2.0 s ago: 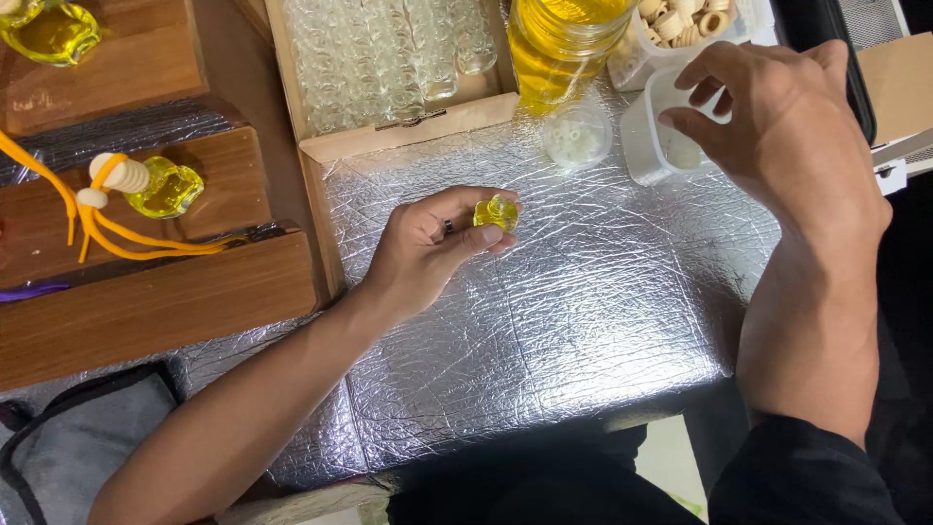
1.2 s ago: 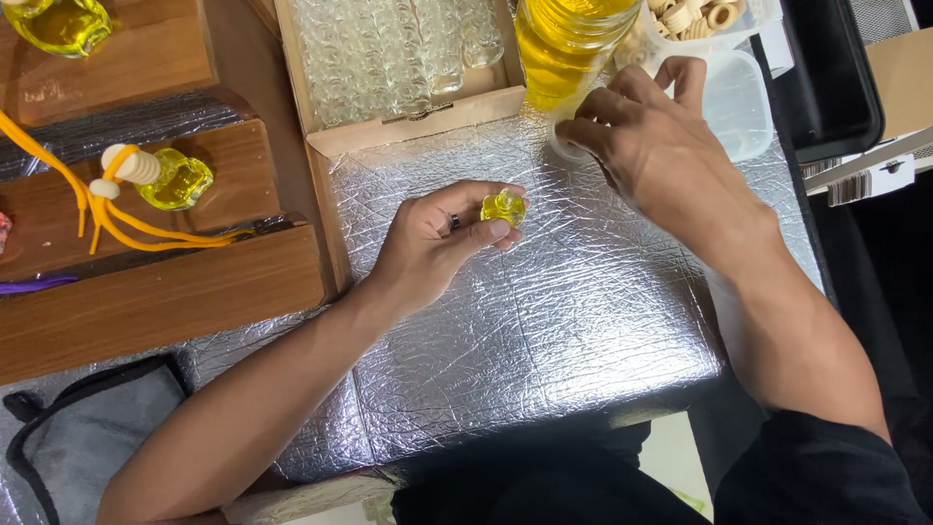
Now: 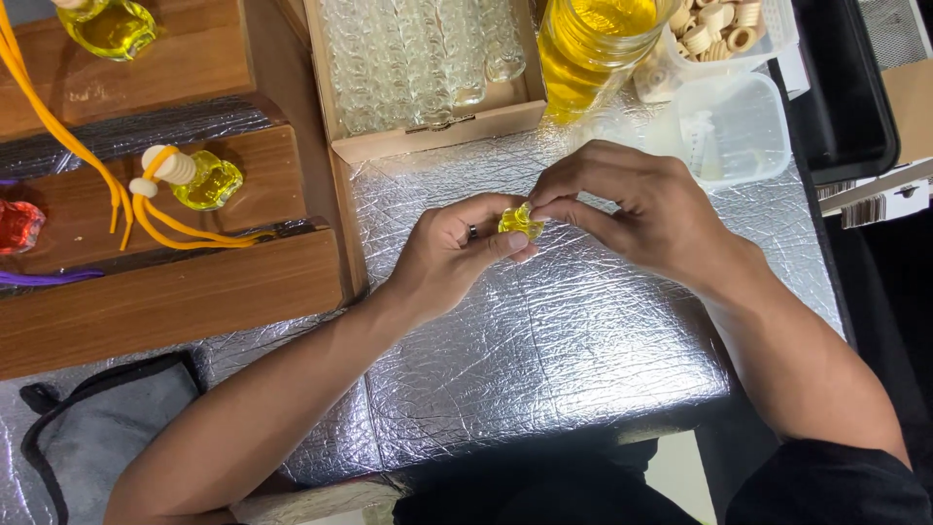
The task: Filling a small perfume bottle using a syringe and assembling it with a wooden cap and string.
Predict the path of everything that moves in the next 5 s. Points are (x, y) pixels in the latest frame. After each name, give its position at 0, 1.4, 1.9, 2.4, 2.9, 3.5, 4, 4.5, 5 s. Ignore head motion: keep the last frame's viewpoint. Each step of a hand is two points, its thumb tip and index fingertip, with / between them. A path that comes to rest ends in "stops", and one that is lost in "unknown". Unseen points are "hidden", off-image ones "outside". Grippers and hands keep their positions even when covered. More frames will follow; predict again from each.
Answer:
small glass bottle of yellow perfume: (518, 223) (503, 225) (501, 225) (501, 211) (507, 214) (505, 211) (536, 182) (532, 194) (513, 205)
grey cloth with black trim: (109, 433) (109, 433) (109, 433) (109, 433) (109, 433) (109, 433) (109, 433) (109, 433) (129, 423)
tiny clear plastic stopper: (528, 206) (504, 206) (499, 205) (497, 190) (505, 194) (504, 192) hidden hidden hidden
left hand: (522, 248)/(533, 212) (513, 241)/(519, 219) (507, 238)/(516, 222) (509, 222)/(520, 208) (514, 221)/(522, 207) (513, 222)/(521, 205) (467, 202)/(479, 171) (524, 401)/(488, 425) (203, 433)/(142, 471)
right hand: (540, 228)/(533, 208) (532, 222)/(509, 208) (519, 220)/(505, 212) (505, 270)/(498, 181) (499, 239)/(504, 182) (499, 236)/(506, 177) (513, 204)/(547, 145) (516, 225)/(538, 163) (503, 234)/(519, 178)

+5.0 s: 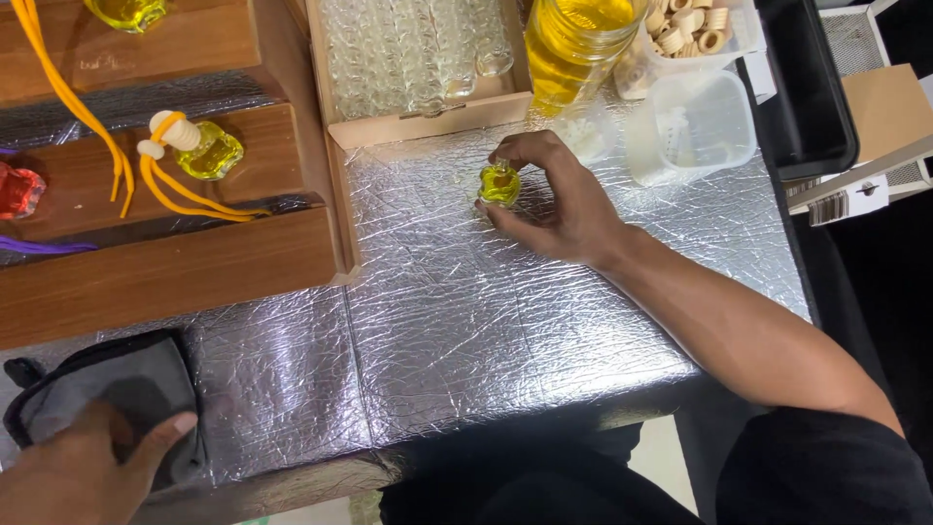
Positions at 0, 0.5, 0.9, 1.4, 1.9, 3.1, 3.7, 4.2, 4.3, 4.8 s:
small glass bottle of yellow perfume: (499, 184) (497, 182) (530, 149) (530, 163) (492, 185) (478, 182) (481, 189) (477, 183) (479, 183) (484, 195)
grey cloth with black trim: (114, 401) (326, 414) (500, 293) (499, 227) (491, 227) (486, 225) stops
left hand: (189, 413)/(124, 452) (382, 466)/(364, 470) (540, 337)/(544, 329) (472, 206)/(490, 205) (454, 179)/(452, 182) (455, 189)/(454, 182) (457, 194)/(458, 184) (449, 184)/(453, 178) (450, 182)/(454, 178) (464, 193)/(469, 155)
right hand: (489, 212)/(504, 157) (489, 211)/(501, 156) (511, 175)/(542, 108) (518, 187)/(516, 124) (494, 206)/(486, 170) (488, 193)/(488, 172) (485, 196)/(497, 188) (480, 207)/(479, 161) (479, 205)/(483, 159) (477, 220)/(506, 194)

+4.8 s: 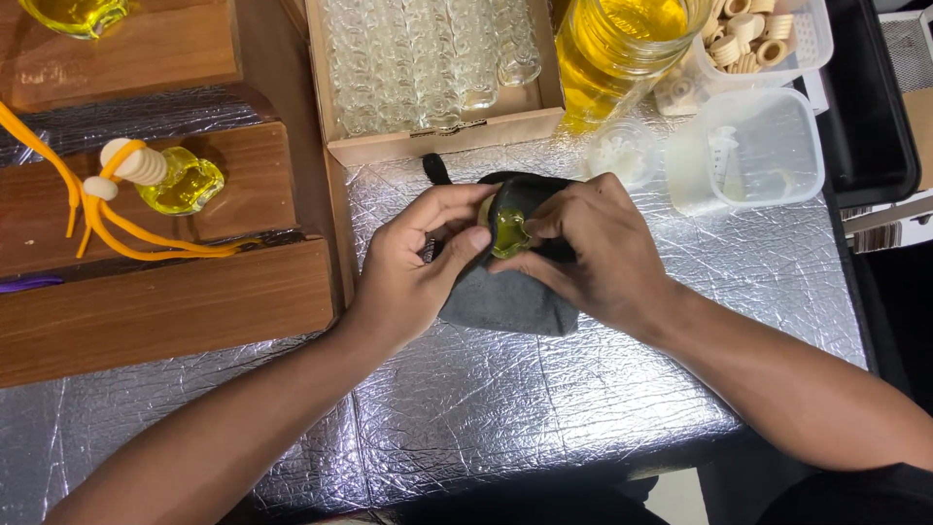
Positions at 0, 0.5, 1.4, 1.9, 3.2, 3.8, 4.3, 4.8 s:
small glass bottle of yellow perfume: (509, 233) (499, 249) (498, 236) (504, 232) hidden (510, 238) (503, 240) (498, 246)
left hand: (487, 232)/(493, 187) (493, 243)/(488, 221) (480, 245)/(489, 219) (503, 243)/(484, 195) (512, 262)/(504, 239) (493, 249)/(488, 261) (485, 244)/(497, 224) (478, 232)/(499, 229)
right hand: (499, 259)/(535, 232) (504, 264)/(514, 222) (498, 262)/(494, 207) (521, 224)/(496, 201) (520, 237)/(528, 237) (531, 220)/(523, 214) (522, 242)/(507, 220) (522, 247)/(505, 222)

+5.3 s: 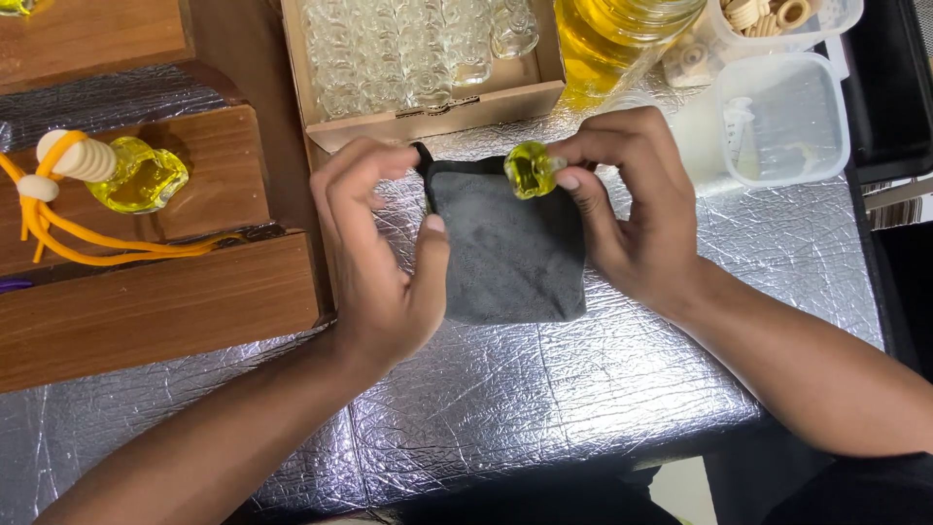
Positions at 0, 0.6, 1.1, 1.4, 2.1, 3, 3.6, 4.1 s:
grey cloth with black trim: (506, 241) (500, 308) (490, 334) (489, 335) (494, 350) (81, 460) outside outside
left hand: (427, 222)/(407, 163) (537, 349)/(506, 339) (538, 325)/(530, 308) (545, 334)/(531, 311) (538, 382)/(549, 310) (122, 496)/(70, 427) (491, 290)/(488, 214) (497, 240)/(478, 143)
right hand: (565, 170)/(560, 151) (532, 180)/(546, 181) (516, 195)/(540, 165) (511, 203)/(534, 157) (548, 171)/(556, 161) (546, 169)/(552, 166) (546, 177)/(539, 143) (536, 170)/(521, 166)

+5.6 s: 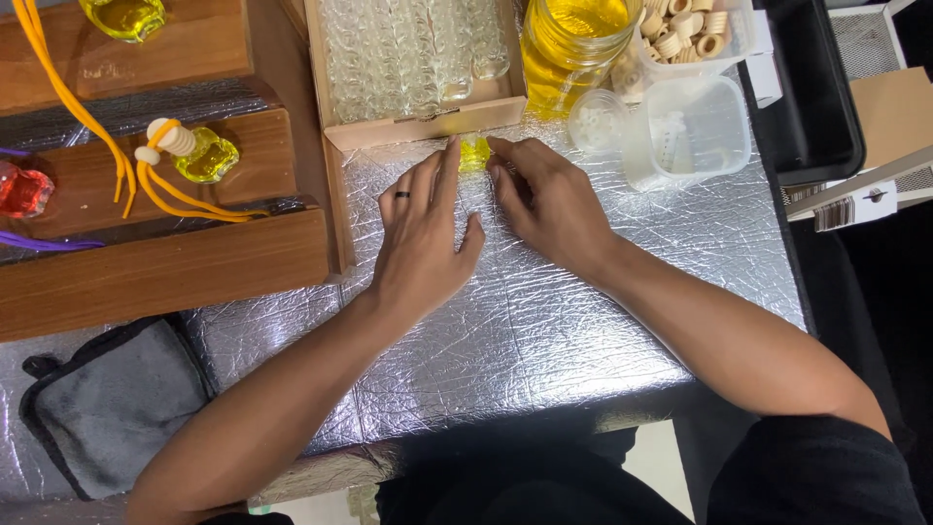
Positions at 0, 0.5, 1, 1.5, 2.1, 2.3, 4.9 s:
left hand: (471, 221)/(454, 141) (488, 223)/(499, 191) (507, 265)/(528, 256) (502, 262)/(524, 251) (501, 234)/(510, 190) (503, 234)/(508, 198) (512, 251)/(520, 226)
right hand: (496, 170)/(484, 147) (606, 112)/(585, 103) (698, 17)/outside unknown

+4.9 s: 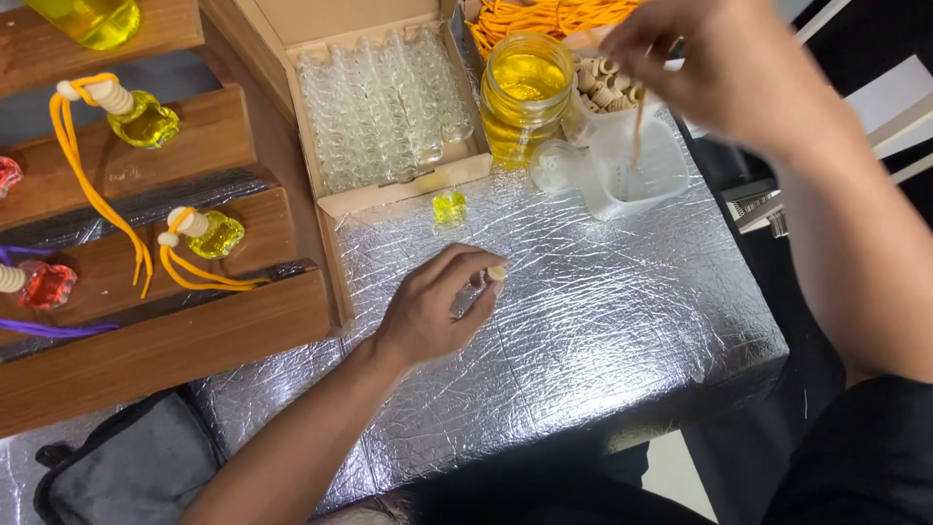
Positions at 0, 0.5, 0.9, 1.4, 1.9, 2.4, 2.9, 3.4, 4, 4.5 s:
ribbed wooden cap: (496, 271) (478, 263) (466, 248) (470, 261) (489, 267) (471, 247) (475, 249) stops
orange string: (639, 124) (528, 256) (518, 323) (533, 326) (538, 307) (532, 322) stops
left hand: (499, 287)/(503, 264) (481, 277)/(485, 248) (469, 259)/(469, 239) (476, 275)/(474, 257) (486, 275)/(498, 257) (468, 250)/(480, 231) (479, 260)/(481, 237) (487, 268)/(479, 240) (481, 261)/(480, 244) (481, 259)/(476, 238)
right hand: (616, 63)/(606, 56) (490, 353)/(495, 338) (496, 289)/(508, 298) (497, 272)/(501, 282) (510, 228)/(504, 221) (495, 255)/(496, 250) (497, 262)/(499, 260) (493, 252)/(489, 239) (490, 253)/(481, 242) (489, 255)/(480, 245)

